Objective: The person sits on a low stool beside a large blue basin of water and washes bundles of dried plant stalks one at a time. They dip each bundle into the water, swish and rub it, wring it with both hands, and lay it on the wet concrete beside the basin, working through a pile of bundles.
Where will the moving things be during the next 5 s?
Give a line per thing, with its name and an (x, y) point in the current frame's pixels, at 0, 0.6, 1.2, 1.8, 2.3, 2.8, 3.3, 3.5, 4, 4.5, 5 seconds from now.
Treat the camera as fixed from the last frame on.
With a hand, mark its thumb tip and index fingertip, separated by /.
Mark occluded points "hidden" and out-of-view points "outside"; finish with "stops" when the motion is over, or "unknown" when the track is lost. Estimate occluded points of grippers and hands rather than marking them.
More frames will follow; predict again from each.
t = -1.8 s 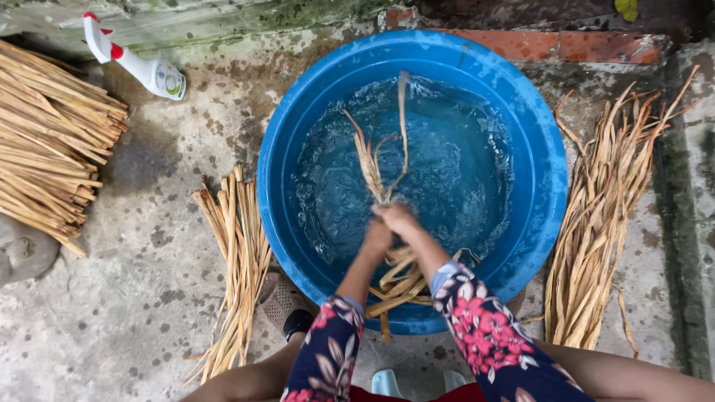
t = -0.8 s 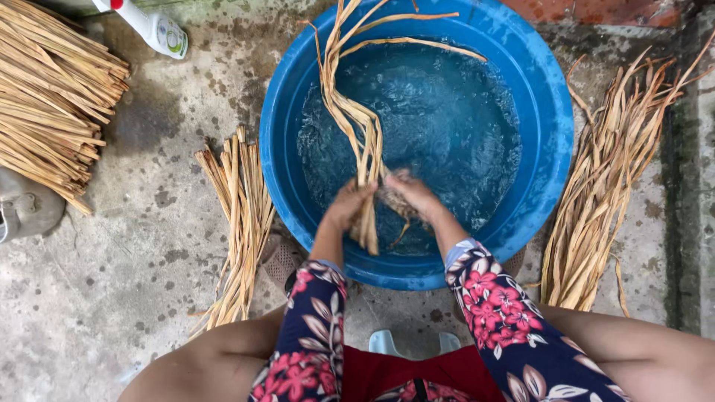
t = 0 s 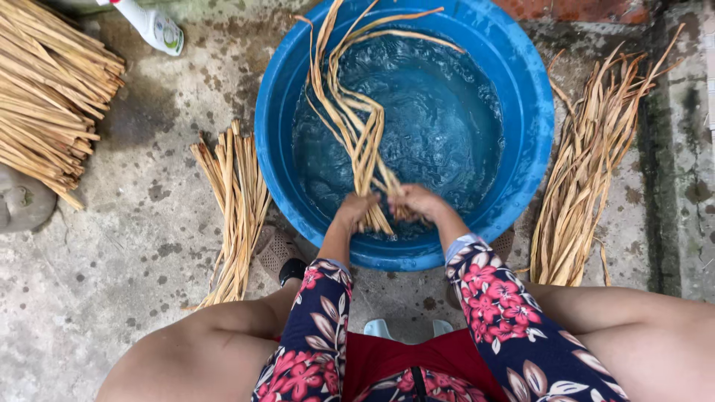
bundle of dried plant stalks: (349, 112) (346, 113) (349, 118) (346, 112) (344, 106) (358, 110) (407, 139) (361, 100) (435, 164) (379, 127) (402, 101)
left hand: (382, 193)/(380, 195) (392, 183)/(391, 185) (386, 189)/(382, 189) (382, 185)/(381, 189) (387, 190)/(386, 191) (396, 205)/(381, 204) (309, 207)/(310, 188) (320, 177)/(319, 177) (359, 225)/(357, 218) (366, 229)/(362, 225) (346, 205)/(343, 196)
right hand: (382, 192)/(381, 194) (375, 193)/(369, 192) (385, 212)/(389, 208) (381, 206)/(376, 202) (368, 211)/(365, 209) (357, 175)/(357, 178) (508, 88)/(483, 94) (383, 123)/(373, 130) (488, 101)/(478, 108) (357, 154)/(361, 154) (388, 178)/(418, 152)

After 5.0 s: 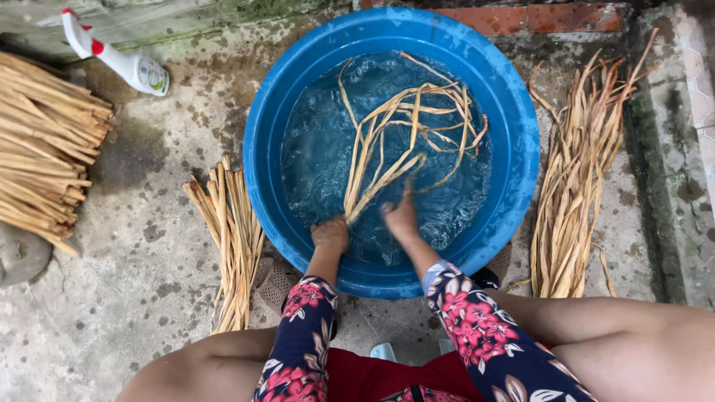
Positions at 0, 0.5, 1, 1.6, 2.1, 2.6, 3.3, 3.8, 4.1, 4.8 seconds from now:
bundle of dried plant stalks: (389, 121) (379, 119) (400, 193) (333, 141) (406, 149) (620, 165) (569, 206) hidden hidden hidden
left hand: (342, 228)/(338, 218) (372, 215)/(367, 221) (313, 283)/(311, 292) (378, 229)/(378, 224) (326, 87)/(333, 95) unknown
right hand: (381, 198)/(408, 171) (357, 188)/(388, 168) (445, 127)/(440, 128) (356, 199)/(358, 203) (523, 228)/(522, 194) (600, 266)/(610, 252) (548, 307)/(571, 307) (591, 256)/(611, 231) (553, 184)/(551, 136) (548, 154)/(536, 123)

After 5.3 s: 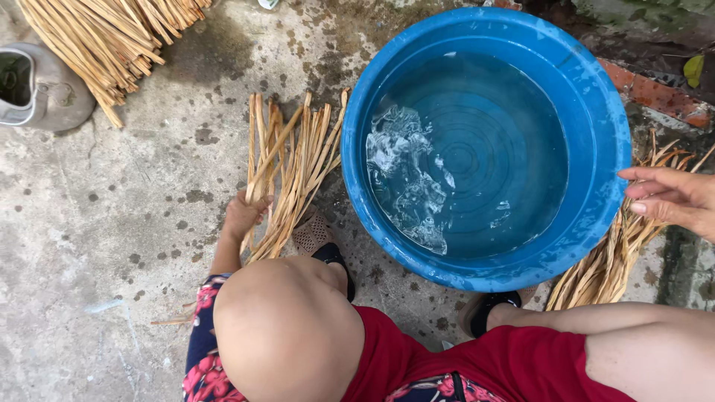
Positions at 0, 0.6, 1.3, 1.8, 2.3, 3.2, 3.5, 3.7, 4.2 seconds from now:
bundle of dried plant stalks: (252, 195) (244, 149) (438, 137) (401, 121) (409, 129) (413, 140) (430, 148) (434, 141) (445, 118)
left hand: (269, 198)/(261, 199) (264, 186)/(253, 169) (438, 115)/(465, 86) (436, 183)/(423, 183) (432, 184)/(419, 184) (436, 199)/(429, 192) (448, 226)/(444, 224) (452, 228)/(451, 220) (453, 225)/(448, 228)
right hand: (632, 204)/(626, 175) (610, 216)/(610, 173) (546, 181)/(553, 159) (428, 198)/(430, 193) (424, 203)/(422, 198) (459, 207)/(454, 206) (448, 203)/(440, 207) (452, 195)/(440, 197) (449, 178)/(428, 185)

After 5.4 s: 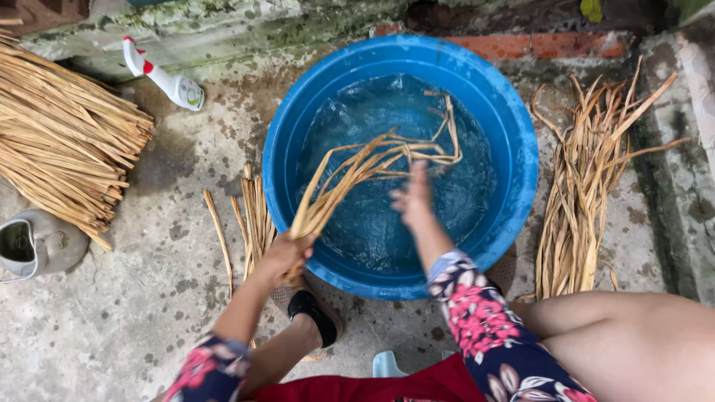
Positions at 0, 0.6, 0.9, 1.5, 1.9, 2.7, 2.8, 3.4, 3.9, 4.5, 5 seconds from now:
bundle of dried plant stalks: (357, 165) (388, 228) (344, 173) (384, 223) (367, 176) (361, 138) (370, 135) (379, 138) (396, 174) (356, 164) (413, 209)
left hand: (313, 238)/(314, 242) (313, 288)/(312, 297) (300, 233)/(307, 256) (341, 271)/(340, 279) (342, 264)/(337, 271) (343, 217)/(334, 205) (353, 227)/(343, 212) (390, 226)/(390, 225) (371, 256)/(359, 259) (309, 228)/(316, 235) (346, 263)/(345, 280)
right hand: (420, 162)/(412, 171) (457, 163)/(453, 164) (409, 158)/(412, 164) (435, 157)/(431, 156) (325, 216)/(328, 216) (401, 185)/(413, 179) (377, 206)/(387, 193) (358, 217)/(366, 209) (371, 177)/(376, 178) (342, 184)/(337, 188) (455, 151)/(451, 149)

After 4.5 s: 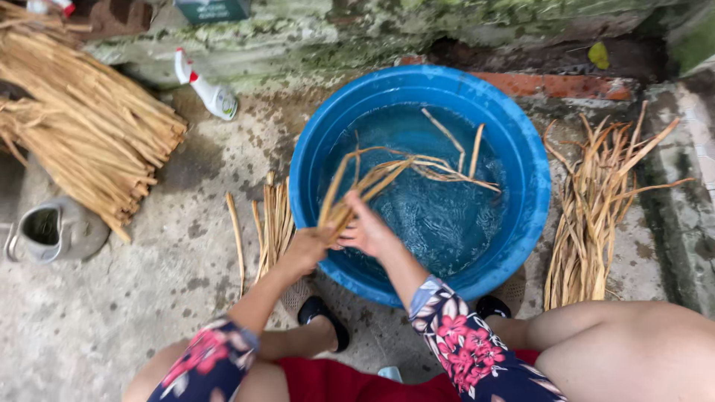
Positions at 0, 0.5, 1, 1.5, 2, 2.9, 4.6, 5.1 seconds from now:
bundle of dried plant stalks: (378, 179) (430, 224) (390, 155) (408, 165) (400, 157) (658, 222) hidden hidden
left hand: (328, 235)/(333, 243) (368, 264)/(364, 282) (350, 226)/(346, 218) (415, 276)/(415, 267) (394, 173)/(400, 179) (562, 89)/(536, 86) (249, 278)/(239, 273) (292, 270)/(271, 259)
right hand: (363, 195)/(357, 201) (470, 175)/(467, 174) (374, 236)/(383, 225) (391, 231)/(393, 248) (395, 224)/(401, 220) (625, 306)/(622, 306) (536, 164)/(534, 115) (536, 187)/(528, 156)

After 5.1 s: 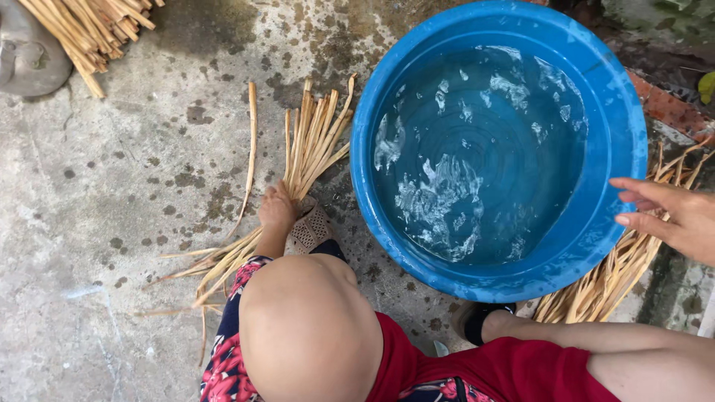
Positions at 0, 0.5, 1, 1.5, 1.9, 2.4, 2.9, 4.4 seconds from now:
bundle of dried plant stalks: (285, 201) (261, 180) (231, 172) (340, 163) (518, 107) (435, 115) (459, 109) (440, 123)
left hand: (300, 199)/(278, 178) (278, 181)/(270, 174) (246, 182)/(250, 174) (401, 214)/(409, 201) (502, 119)/(534, 71) (406, 207)/(389, 168) (419, 172)/(378, 148) (420, 167)/(394, 171)
right hand: (616, 222)/(619, 184) (601, 215)/(598, 184) (605, 229)/(605, 191) (524, 260)/(572, 153) (489, 189)/(507, 169) (422, 204)/(428, 194) (442, 189)/(443, 188) (464, 185)/(455, 183)

